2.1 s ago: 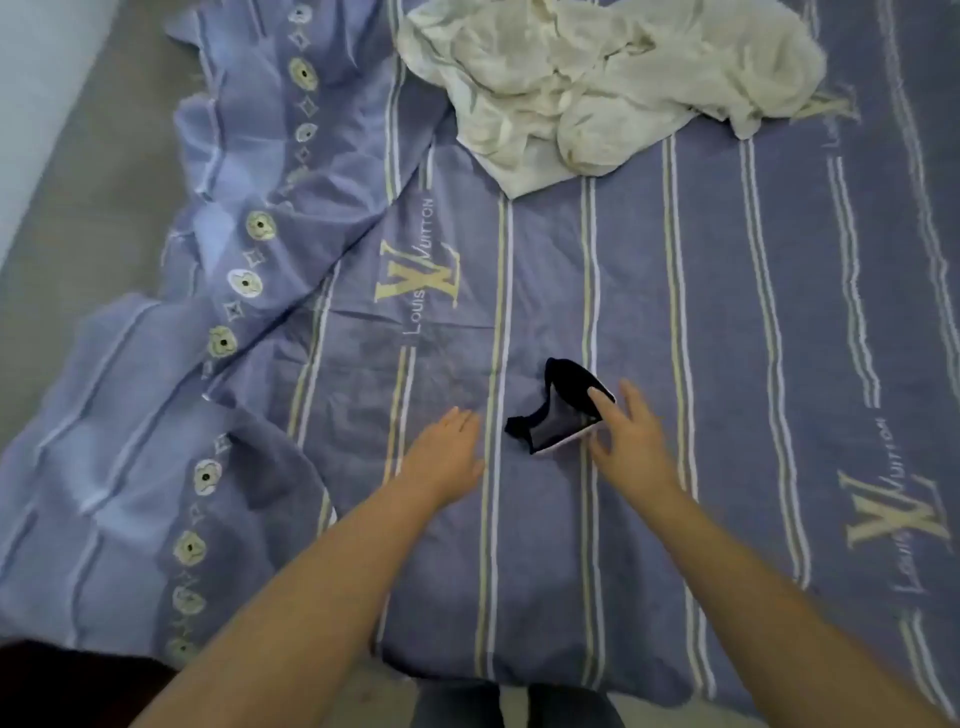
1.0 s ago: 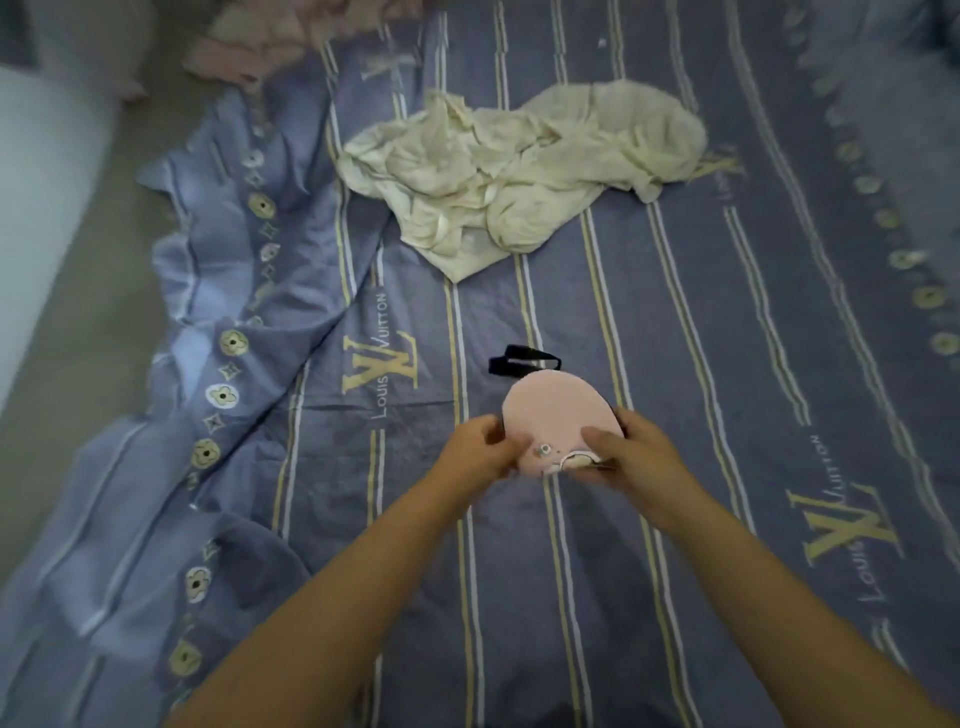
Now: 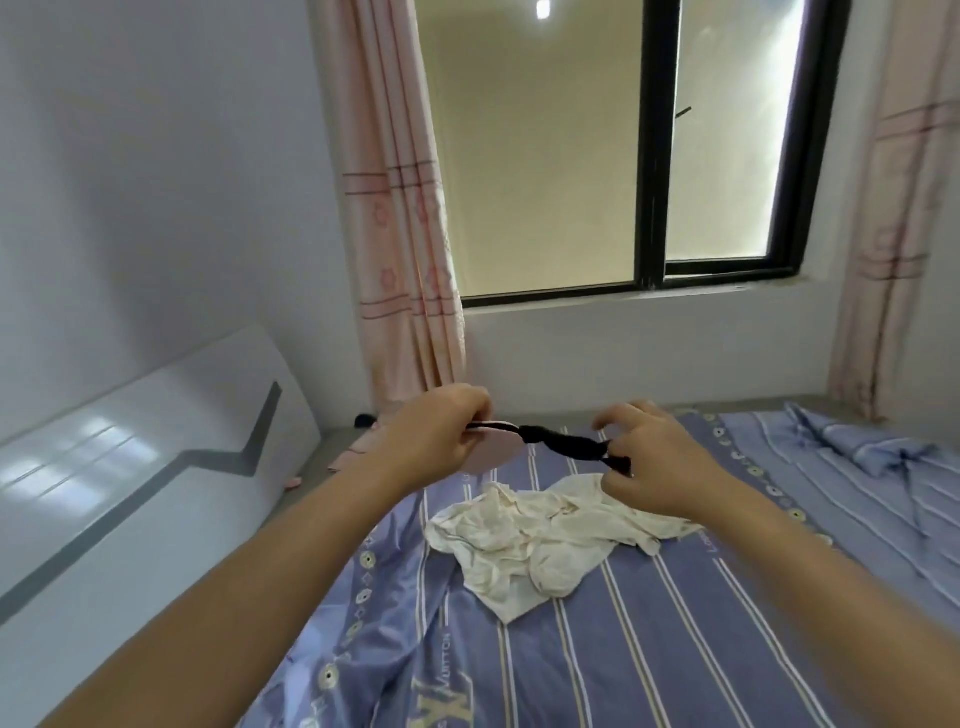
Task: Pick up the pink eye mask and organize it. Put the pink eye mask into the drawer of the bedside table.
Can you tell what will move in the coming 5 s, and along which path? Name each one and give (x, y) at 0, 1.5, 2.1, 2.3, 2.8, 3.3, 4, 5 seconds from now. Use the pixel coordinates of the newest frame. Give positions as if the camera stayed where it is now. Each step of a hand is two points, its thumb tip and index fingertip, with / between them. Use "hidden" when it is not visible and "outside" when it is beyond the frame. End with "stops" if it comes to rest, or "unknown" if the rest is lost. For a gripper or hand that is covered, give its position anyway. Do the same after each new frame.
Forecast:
pink eye mask: (489, 446) (541, 406) (550, 456) (547, 477) (530, 471) (367, 622) hidden hidden
left hand: (482, 423)/(480, 418) (523, 406)/(531, 402) (519, 431)/(527, 408) (527, 462)/(539, 468) (498, 448)/(515, 432) (326, 639)/(327, 623) unknown
right hand: (603, 471)/(611, 481) (580, 390)/(573, 395) (575, 436)/(569, 449) (573, 451)/(565, 457) (569, 450)/(578, 448) (369, 559)/(388, 561) unknown

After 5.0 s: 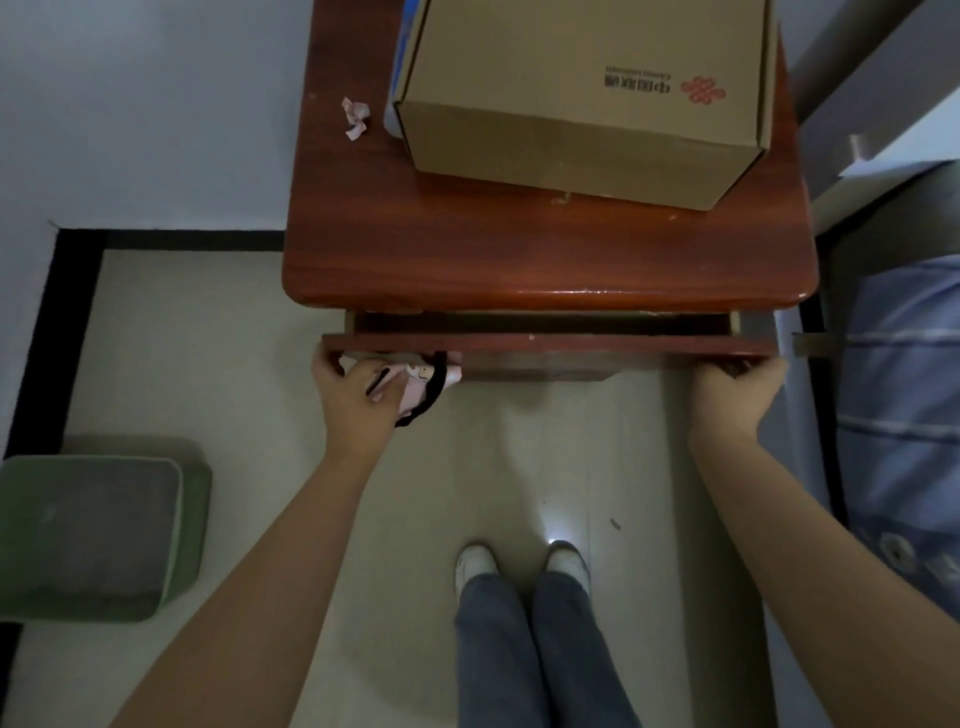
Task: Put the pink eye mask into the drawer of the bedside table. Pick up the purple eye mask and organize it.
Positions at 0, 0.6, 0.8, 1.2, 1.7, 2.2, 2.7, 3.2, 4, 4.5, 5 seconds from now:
pink eye mask: (411, 383) (421, 362) (430, 349) (443, 343) stops
wooden bedside table drawer: (546, 336) (551, 382) (548, 380) stops
left hand: (393, 381)/(392, 373) (372, 353)/(383, 338) (389, 332)/(392, 332) (435, 410)/(422, 376) outside unknown
right hand: (698, 363)/(729, 337) (557, 443)/(558, 410) (557, 439)/(546, 413) (562, 442)/(554, 407) outside unknown

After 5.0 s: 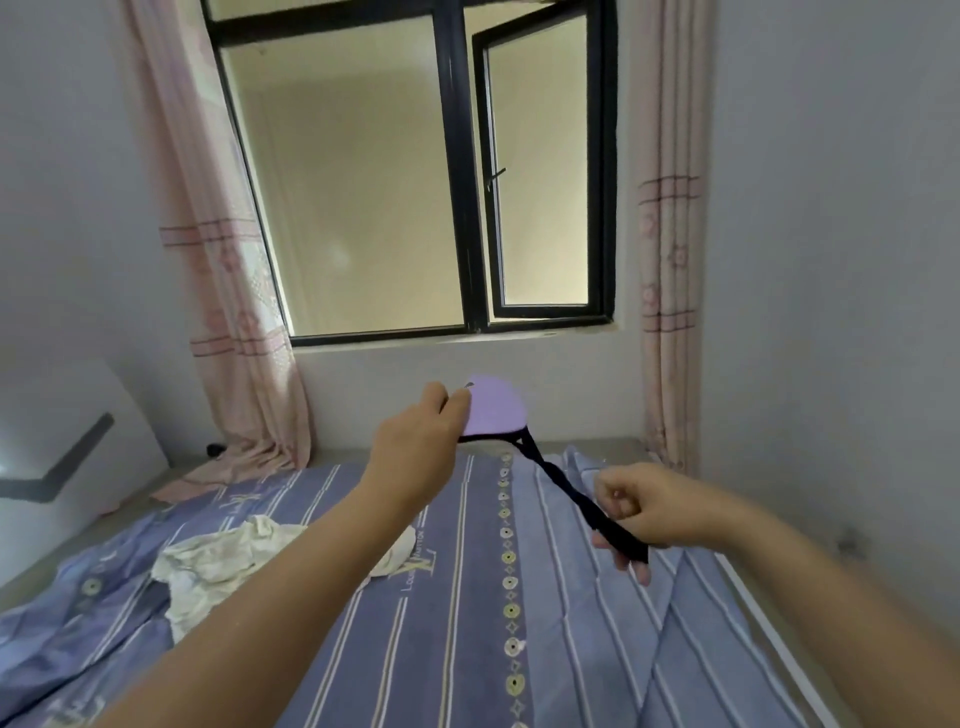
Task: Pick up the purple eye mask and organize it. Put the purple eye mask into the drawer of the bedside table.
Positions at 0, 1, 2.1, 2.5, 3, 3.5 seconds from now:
purple eye mask: (489, 410) (523, 448) outside hidden hidden hidden
left hand: (416, 463)/(443, 423) (518, 443)/(507, 405) unknown
right hand: (581, 537)/(614, 526) (556, 424)/(543, 418) outside unknown

